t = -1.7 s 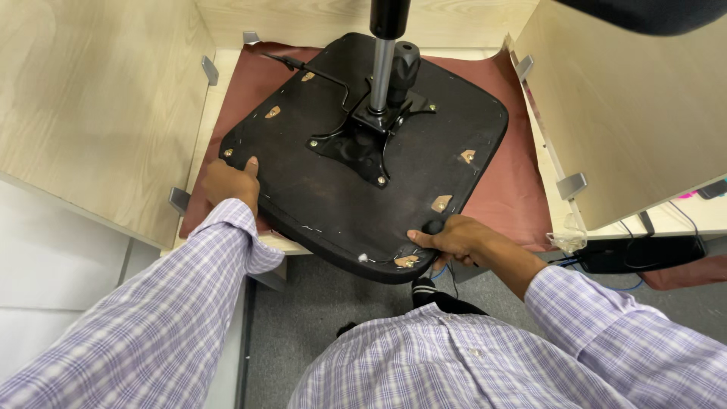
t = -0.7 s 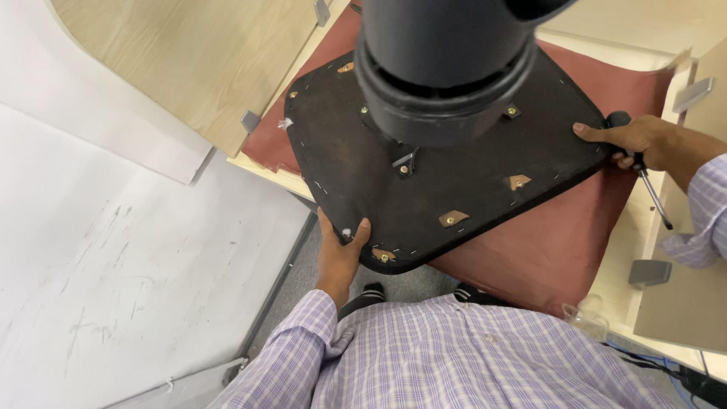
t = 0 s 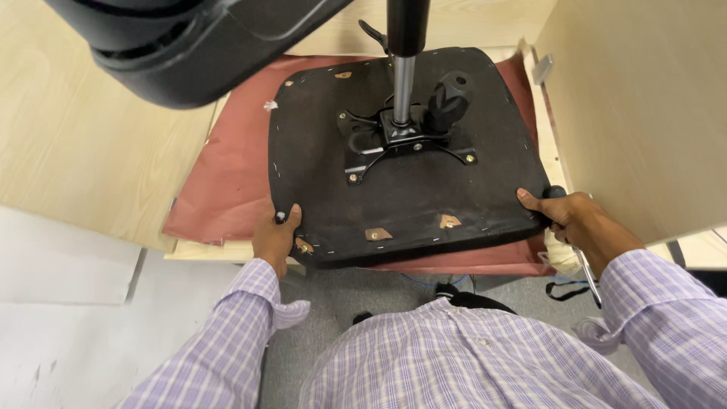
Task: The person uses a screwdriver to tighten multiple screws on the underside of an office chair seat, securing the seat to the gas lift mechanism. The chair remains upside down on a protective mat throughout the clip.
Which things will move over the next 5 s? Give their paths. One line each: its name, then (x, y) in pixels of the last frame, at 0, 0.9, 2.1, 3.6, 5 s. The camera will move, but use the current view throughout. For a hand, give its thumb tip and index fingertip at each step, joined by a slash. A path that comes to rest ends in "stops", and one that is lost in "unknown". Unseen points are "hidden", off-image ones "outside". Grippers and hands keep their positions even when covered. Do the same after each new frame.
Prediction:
black-handled screwdriver: (571, 239) (527, 231) (338, 103) (256, 92) (337, 106)
left hand: (297, 207)/(291, 200) (279, 164)/(261, 152) (337, 171)/(317, 150) (338, 162)/(328, 148) (330, 159)/(318, 146)
right hand: (518, 195)/(543, 220) (500, 218)/(533, 239) (336, 83)/(350, 69) (251, 82)/outside (330, 90)/(345, 76)

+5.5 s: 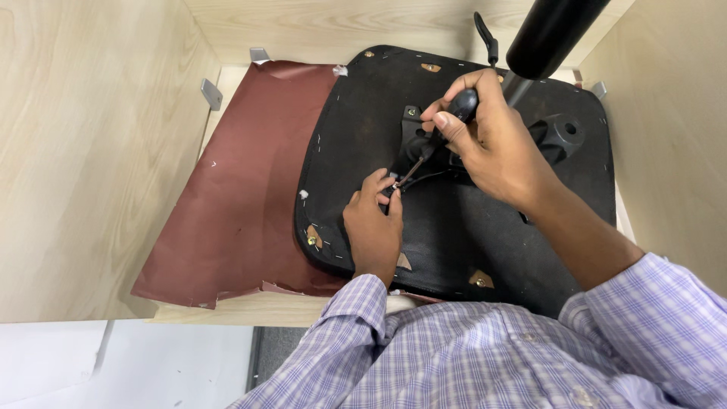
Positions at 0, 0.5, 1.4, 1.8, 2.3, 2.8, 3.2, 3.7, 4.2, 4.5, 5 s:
black-handled screwdriver: (437, 136) (428, 136) (421, 136) (407, 143) (392, 134) (402, 132) (402, 132) (396, 132) (400, 136) (400, 136) (397, 142)
left hand: (396, 196)/(384, 174) (396, 195)/(384, 174) (402, 174)/(400, 167) (394, 180)/(402, 169) (391, 173)/(397, 170) (391, 170)/(397, 168) (388, 170)/(396, 162) (388, 167)/(398, 164) (387, 169)/(399, 172) (387, 171)/(398, 168) (389, 175)/(398, 182)
right hand: (437, 115)/(446, 101) (424, 122)/(435, 106) (405, 111)/(425, 109) (401, 126)/(402, 104) (398, 120)/(381, 102) (400, 114)/(426, 105) (395, 121)/(413, 111) (397, 128)/(394, 94) (393, 127)/(405, 94) (390, 133)/(408, 103) (385, 135)/(391, 111)

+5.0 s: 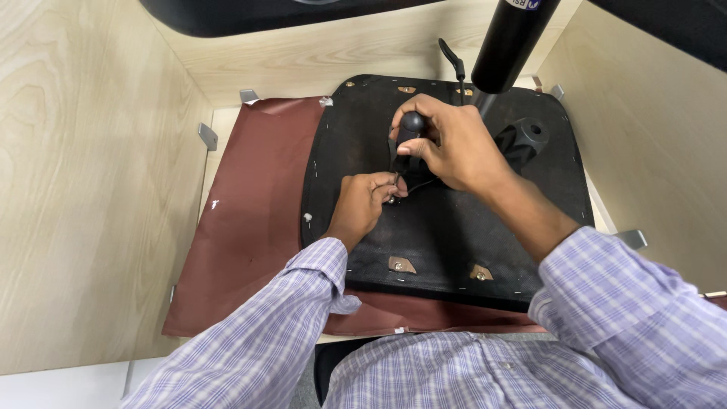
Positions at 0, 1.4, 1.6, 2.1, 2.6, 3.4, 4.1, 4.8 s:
black-handled screwdriver: (404, 150) (414, 148) (412, 147) (410, 149) (414, 149) (412, 140) (423, 140) (421, 144)
left hand: (396, 182)/(405, 188) (398, 184)/(406, 176) (388, 193)/(392, 177) (394, 200)/(374, 168) (392, 195)/(393, 184) (406, 188)/(401, 183) (407, 188)/(406, 177) (401, 187)/(403, 177)
right hand: (393, 145)/(395, 123) (416, 139)/(411, 118) (415, 137)/(413, 116) (408, 143)/(410, 118) (406, 142)/(414, 108) (390, 140)/(415, 125) (411, 151)/(426, 120) (407, 143)/(422, 131)

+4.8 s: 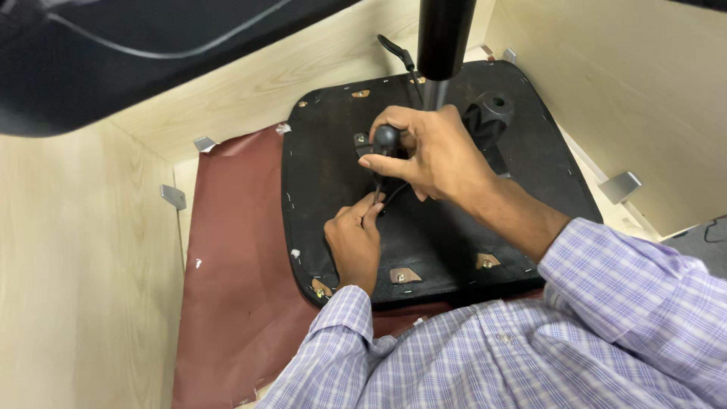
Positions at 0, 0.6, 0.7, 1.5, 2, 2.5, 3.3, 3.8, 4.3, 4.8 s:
black-handled screwdriver: (383, 159) (369, 159) (367, 160) (374, 175) (387, 164) (389, 166) (387, 154) (375, 163) (386, 160) (375, 162)
right hand: (369, 163)/(381, 146) (345, 152)/(346, 124) (347, 152)/(335, 119) (351, 172)/(336, 129) (373, 156)/(394, 142) (382, 151)/(389, 131) (379, 148)/(393, 121) (371, 150)/(352, 112) (373, 146)/(388, 131) (370, 155)/(367, 133)

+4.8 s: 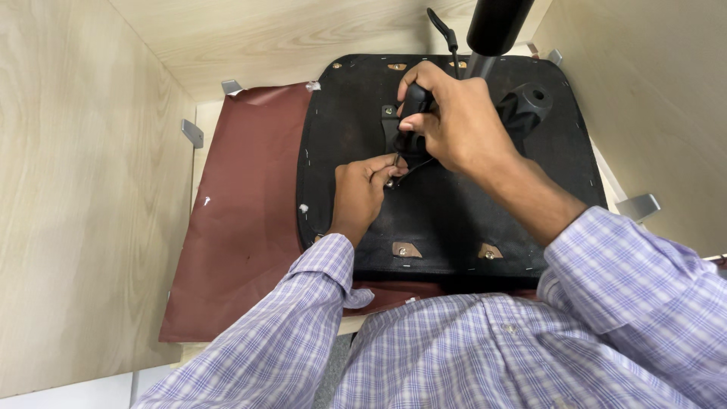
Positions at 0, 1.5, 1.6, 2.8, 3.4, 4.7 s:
right hand: (403, 116)/(404, 93) (389, 122)/(393, 99) (388, 123)/(407, 99) (406, 139)/(406, 119) (401, 115)/(399, 90) (388, 111)/(410, 90)

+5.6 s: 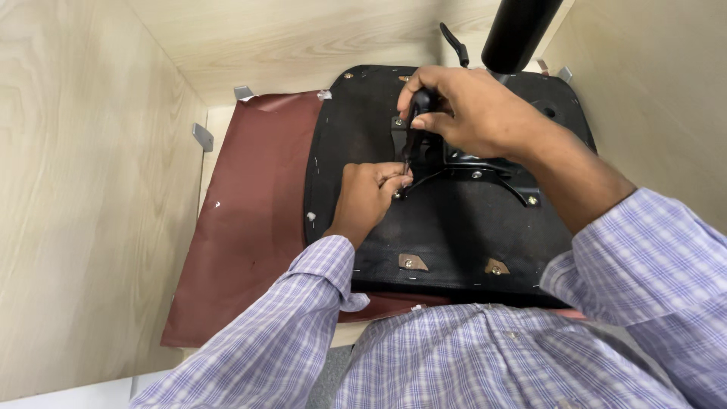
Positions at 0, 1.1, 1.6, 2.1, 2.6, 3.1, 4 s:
black-handled screwdriver: (413, 133) (425, 142) (424, 134) (420, 125) (415, 121) (434, 125) (444, 130)
left hand: (407, 177)/(409, 175) (414, 180)/(410, 172) (409, 173)/(415, 169) (407, 170)/(409, 168) (412, 169)/(407, 163) (411, 172)/(413, 162) (424, 172)/(419, 161)
right hand: (408, 122)/(405, 109) (406, 133)/(433, 115) (413, 130)/(427, 104) (417, 123)/(424, 83) (402, 121)/(430, 111) (419, 105)/(437, 80) (432, 110)/(465, 111)

